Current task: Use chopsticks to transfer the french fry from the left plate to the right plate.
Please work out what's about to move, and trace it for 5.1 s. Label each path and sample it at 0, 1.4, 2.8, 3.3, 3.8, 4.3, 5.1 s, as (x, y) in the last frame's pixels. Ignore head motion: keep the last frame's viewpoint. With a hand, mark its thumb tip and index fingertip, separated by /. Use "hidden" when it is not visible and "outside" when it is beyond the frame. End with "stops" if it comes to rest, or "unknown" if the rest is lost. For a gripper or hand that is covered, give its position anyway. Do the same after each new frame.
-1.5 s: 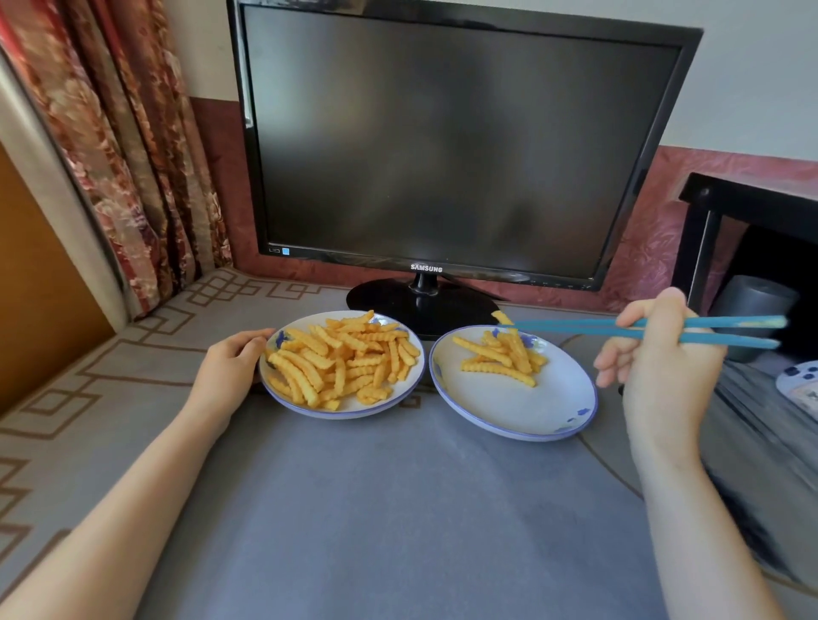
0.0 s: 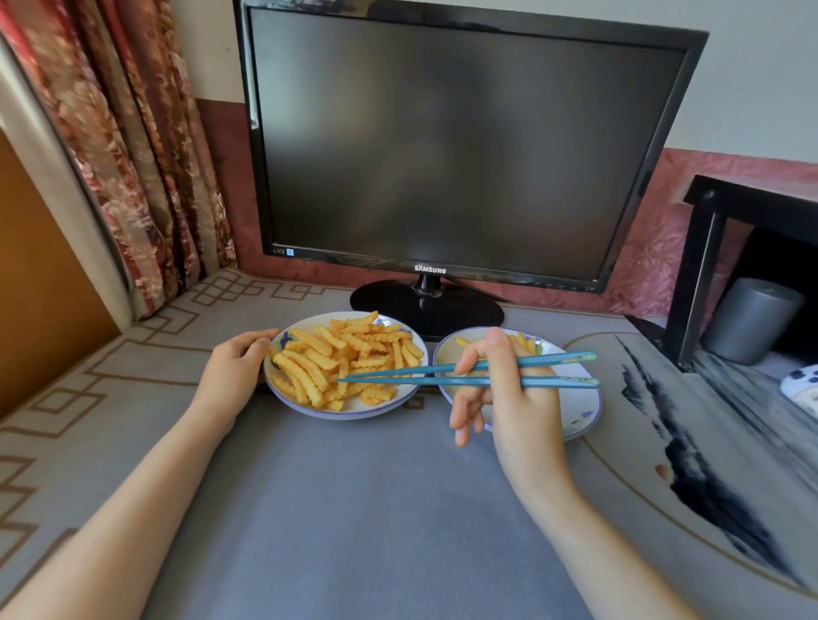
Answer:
pair of blue chopsticks: (470, 375) (603, 341) (446, 365) (578, 339) (592, 342) (510, 347) (500, 348)
crinkle-cut french fry: (343, 376) (466, 345) hidden (457, 380) stops
crinkle-cut french fry: hidden hidden (330, 367) (430, 313) (460, 366) (466, 371) (466, 371)
right hand: (493, 335)/(467, 377) (625, 306)/(590, 336) (462, 325)/(436, 368) (595, 303)/(560, 336) (609, 303)/(577, 339) (529, 310)/(498, 346) (520, 314)/(489, 349)

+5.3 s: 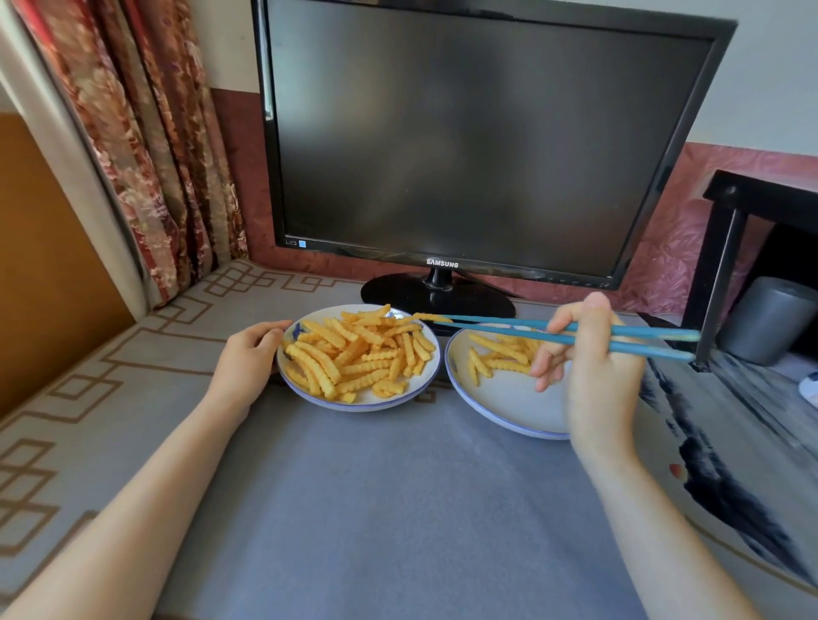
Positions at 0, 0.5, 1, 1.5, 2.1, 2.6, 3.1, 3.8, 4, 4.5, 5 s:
pair of blue chopsticks: (569, 334) (616, 335) (526, 350) (512, 350) (612, 332) (632, 327) (531, 342) (559, 337) (615, 331) (631, 329) (515, 348)
crinkle-cut french fry: (433, 318) (482, 341) hidden hidden hidden hidden hidden hidden hidden hidden hidden
crinkle-cut french fry: (408, 349) (408, 349) (408, 349) (407, 347) (465, 330) (485, 371) stops
crinkle-cut french fry: hidden hidden hidden hidden (417, 348) (417, 348) (417, 348) (427, 335) (476, 323) (495, 347) (495, 347)
right hand: (594, 298)/(556, 332) (635, 300)/(601, 328) (536, 312)/(510, 352) (527, 314)/(499, 354) (634, 297)/(601, 329) (649, 297)/(621, 323) (540, 303)/(517, 343) (578, 300)/(548, 338) (634, 296)/(602, 328) (649, 296)/(614, 323) (522, 305)/(499, 347)

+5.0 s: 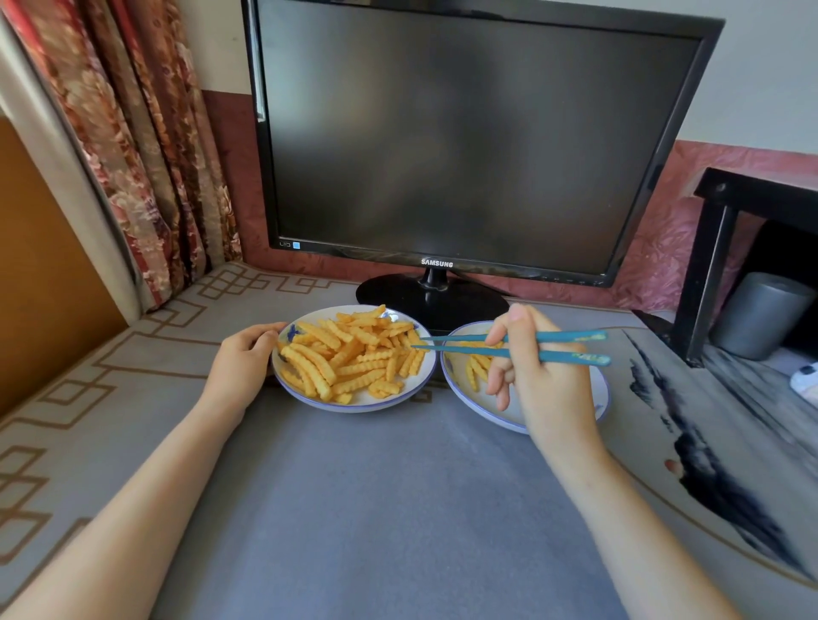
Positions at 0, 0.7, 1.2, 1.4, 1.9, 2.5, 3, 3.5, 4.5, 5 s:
pair of blue chopsticks: (510, 346) (587, 329) (668, 361) (666, 373) (555, 354) (541, 359) (630, 349) (523, 367) (537, 363) (540, 356)
crinkle-cut french fry: (415, 341) (451, 321) (497, 367) (506, 389) stops
crinkle-cut french fry: hidden hidden hidden (391, 387) (391, 387) (395, 376) (472, 348) hidden hidden hidden
right hand: (516, 304)/(494, 345) (607, 292)/(575, 328) (695, 321)/(660, 358) (683, 330)/(648, 368) (574, 311)/(547, 351) (566, 317)/(539, 362) (652, 311)/(619, 345) (538, 325)/(514, 369) (565, 328)/(538, 365) (564, 316)/(536, 358)

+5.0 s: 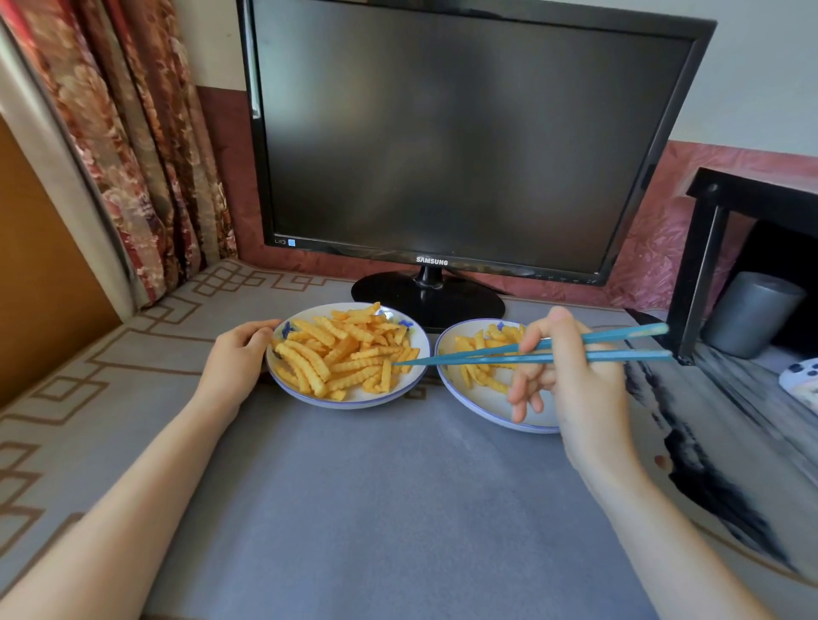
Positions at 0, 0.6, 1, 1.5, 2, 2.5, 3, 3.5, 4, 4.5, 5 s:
pair of blue chopsticks: (532, 353) (534, 351) (635, 349) (617, 343) (484, 330) (462, 337) (515, 326) (498, 347) (529, 340) (661, 346) (607, 343)
crinkle-cut french fry: (386, 376) (394, 352) (482, 361) (496, 369) hidden hidden hidden hidden hidden hidden hidden
crinkle-cut french fry: hidden hidden (352, 379) (352, 379) (352, 379) (352, 379) (352, 379) (355, 383) (358, 377) (492, 344) hidden
right hand: (555, 313)/(527, 355) (561, 314)/(534, 352) (657, 309)/(625, 345) (639, 305)/(609, 338) (505, 287)/(477, 329) (472, 301)/(456, 338) (543, 282)/(517, 326) (523, 299)/(500, 342) (556, 292)/(532, 338) (693, 310)/(653, 343) (624, 311)/(600, 339)

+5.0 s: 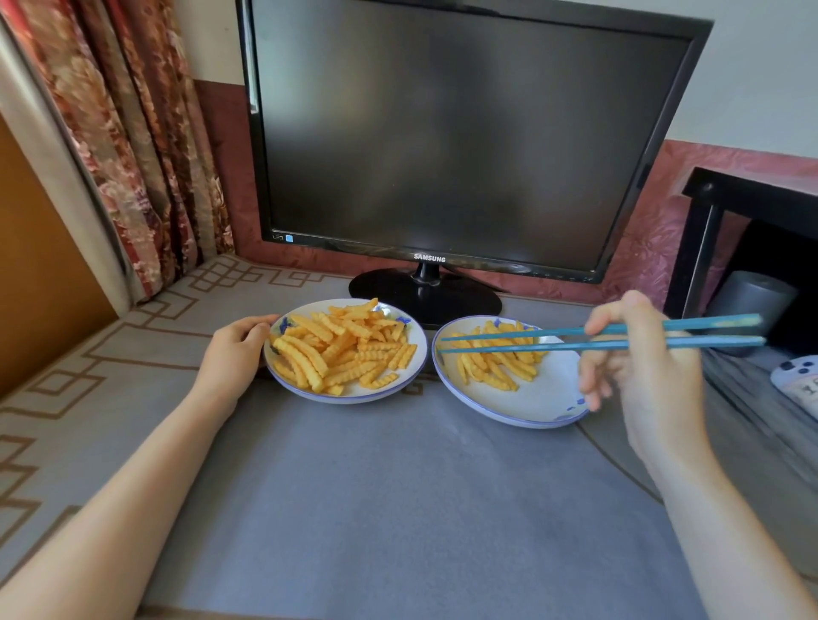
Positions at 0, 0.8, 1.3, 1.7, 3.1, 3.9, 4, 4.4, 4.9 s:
pair of blue chopsticks: (602, 339) (478, 343) (620, 332) (650, 359) (423, 339) (501, 337) (539, 338) (658, 355) (656, 350)
crinkle-cut french fry: (350, 375) (347, 372) (463, 325) (487, 363) hidden hidden hidden hidden hidden
crinkle-cut french fry: hidden hidden (307, 353) (307, 353) (308, 354) (345, 347) (372, 339) (469, 342) (494, 366)
right hand: (619, 308)/(596, 335) (499, 298)/(478, 343) (650, 299)/(620, 327) (683, 322)/(647, 349) (436, 293)/(412, 340) (522, 300)/(496, 342) (559, 297)/(529, 339) (689, 321)/(654, 353) (678, 316)/(643, 344)

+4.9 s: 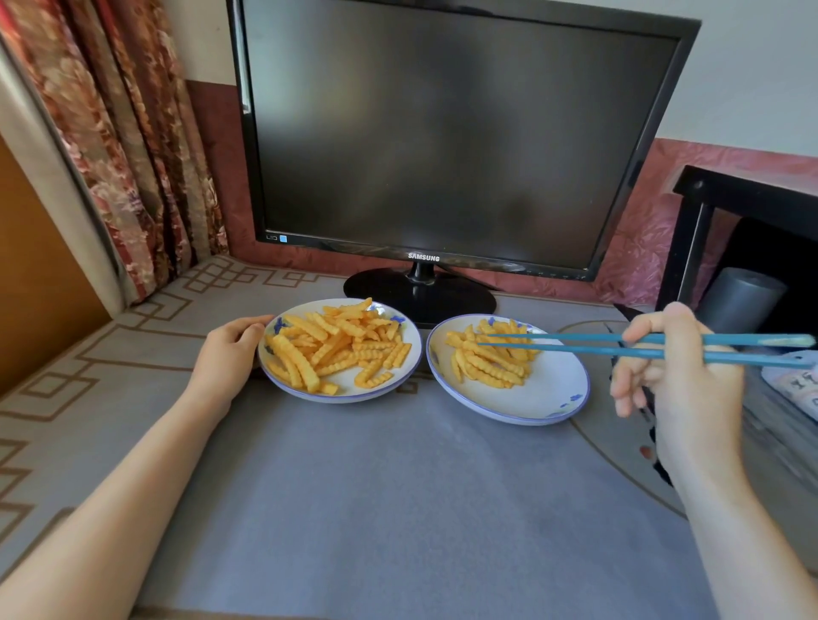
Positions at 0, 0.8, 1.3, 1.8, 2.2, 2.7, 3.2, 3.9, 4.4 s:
pair of blue chopsticks: (645, 346) (421, 352) (454, 350) (594, 334) (619, 359) (537, 338) (473, 337) (595, 328) (675, 361)
crinkle-cut french fry: (367, 354) (367, 354) (367, 354) (367, 354) (367, 354) (367, 354) (368, 353) (448, 322) (531, 354)
long crinkle-cut french fry: (299, 362) (299, 361) (317, 359) (432, 327) (454, 355) (454, 366) stops
right hand: (667, 313)/(633, 341) (442, 309)/(417, 352) (483, 306)/(455, 351) (619, 300)/(589, 331) (645, 321)/(612, 356) (559, 297)/(529, 336) (493, 304)/(470, 334) (621, 295)/(591, 323) (706, 328)/(666, 355)

